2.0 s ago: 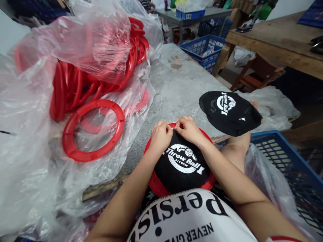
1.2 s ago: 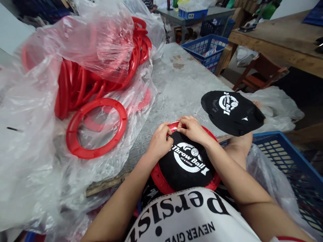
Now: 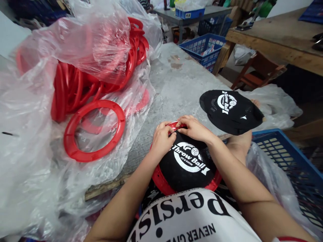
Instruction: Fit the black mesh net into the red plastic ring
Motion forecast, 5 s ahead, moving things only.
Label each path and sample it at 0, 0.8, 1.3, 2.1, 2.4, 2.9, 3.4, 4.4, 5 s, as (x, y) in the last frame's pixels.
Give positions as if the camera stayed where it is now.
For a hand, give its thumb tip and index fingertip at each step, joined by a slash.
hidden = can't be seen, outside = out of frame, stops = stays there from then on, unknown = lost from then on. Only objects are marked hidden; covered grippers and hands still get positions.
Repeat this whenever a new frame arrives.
left hand: (174, 134)/(174, 135) (171, 131)/(173, 133) (170, 131)/(172, 134) (174, 142)/(175, 138) (174, 134)/(175, 135) (172, 132)/(174, 134) (171, 132)/(173, 134) (168, 142)/(168, 140) (166, 137)/(167, 139)
right hand: (178, 129)/(177, 128) (177, 128)/(179, 130) (178, 128)/(179, 130) (182, 126)/(181, 128) (182, 127)/(179, 127) (178, 129)/(179, 130) (177, 128)/(179, 130) (173, 134)/(172, 134) (171, 133)/(173, 133)

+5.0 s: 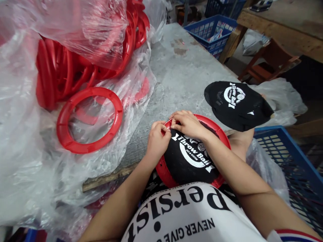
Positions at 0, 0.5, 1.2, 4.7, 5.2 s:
red plastic ring: (192, 153) (193, 153) (193, 154) (166, 142) (177, 155)
black mesh net with white logo: (192, 152) (193, 152) (193, 152) (166, 139) (179, 152)

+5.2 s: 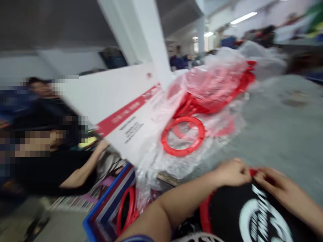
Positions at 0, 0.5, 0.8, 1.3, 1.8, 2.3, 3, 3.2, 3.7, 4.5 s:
red plastic ring: (252, 218) (268, 232) (269, 231) (268, 232) (263, 233) (276, 231) (277, 232) (270, 228) (269, 222) (269, 218)
black mesh net with white logo: (257, 218) (269, 229) (270, 230) (268, 231) (265, 232) (279, 231) (278, 229) (270, 223) (268, 218) (269, 214)
left hand: (250, 177)/(245, 179) (252, 174)/(253, 178) (251, 174)/(254, 178) (250, 174)/(253, 178) (248, 173)/(250, 177) (236, 176)/(244, 177) (253, 180)/(250, 178) (248, 177)/(247, 174) (255, 172)/(252, 171) (250, 162)/(250, 165)
right hand: (253, 173)/(254, 177) (265, 179)/(266, 182) (263, 177)/(266, 181) (262, 177)/(267, 182) (260, 177)/(263, 180) (278, 180)/(277, 178) (288, 180)/(287, 178) (282, 179)/(283, 179) (262, 171)/(260, 169) (263, 166)/(264, 168)

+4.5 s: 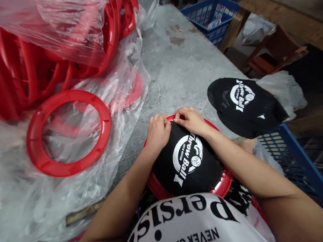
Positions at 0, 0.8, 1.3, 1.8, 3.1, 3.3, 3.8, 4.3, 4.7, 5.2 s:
red plastic ring: (188, 160) (188, 159) (188, 159) (187, 159) (187, 172) stops
black mesh net with white logo: (187, 157) (187, 157) (187, 156) (187, 156) (186, 170) stops
left hand: (166, 122)/(167, 126) (165, 122)/(167, 125) (165, 122)/(166, 125) (164, 122)/(165, 125) (177, 137)/(176, 136) (175, 136)/(177, 137) (171, 136)/(176, 135) (174, 133)/(174, 135) (172, 132)/(173, 134) (171, 132)/(172, 134)
right hand: (175, 120)/(177, 121) (176, 119)/(177, 121) (176, 119)/(178, 121) (176, 118)/(177, 121) (193, 132)/(186, 126) (185, 131)/(181, 131) (179, 130)/(179, 132) (179, 128)/(179, 130) stops

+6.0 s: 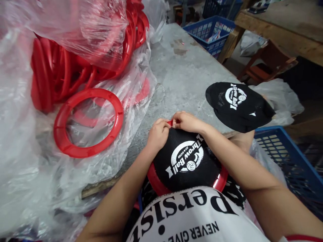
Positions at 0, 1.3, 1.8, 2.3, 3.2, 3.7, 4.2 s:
red plastic ring: (187, 160) (188, 160) (187, 160) (188, 159) (187, 159) (186, 162) (174, 149)
black mesh net with white logo: (187, 158) (187, 158) (187, 158) (188, 157) (187, 157) (184, 158) (175, 148)
left hand: (166, 128)/(172, 129) (166, 126)/(167, 129) (159, 127)/(165, 124) (163, 134)/(165, 132) (162, 130)/(163, 132) (162, 131)/(164, 133) (164, 130)/(167, 127)
right hand: (176, 125)/(175, 127) (173, 124)/(174, 126) (173, 120)/(173, 122) (171, 126)/(171, 127) (167, 127)/(169, 129) (166, 128)/(168, 130) (165, 128)/(168, 129)

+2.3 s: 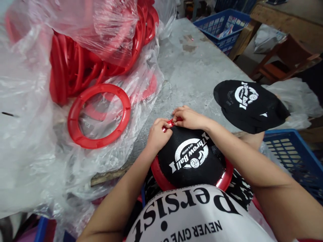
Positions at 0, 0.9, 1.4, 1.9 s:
red plastic ring: (192, 157) (190, 157) (189, 160) (178, 147)
black mesh net with white logo: (191, 155) (190, 155) (188, 155) (178, 145)
right hand: (176, 123)/(175, 124) (172, 125)/(173, 126) (171, 125)/(173, 128) (169, 125)/(172, 127)

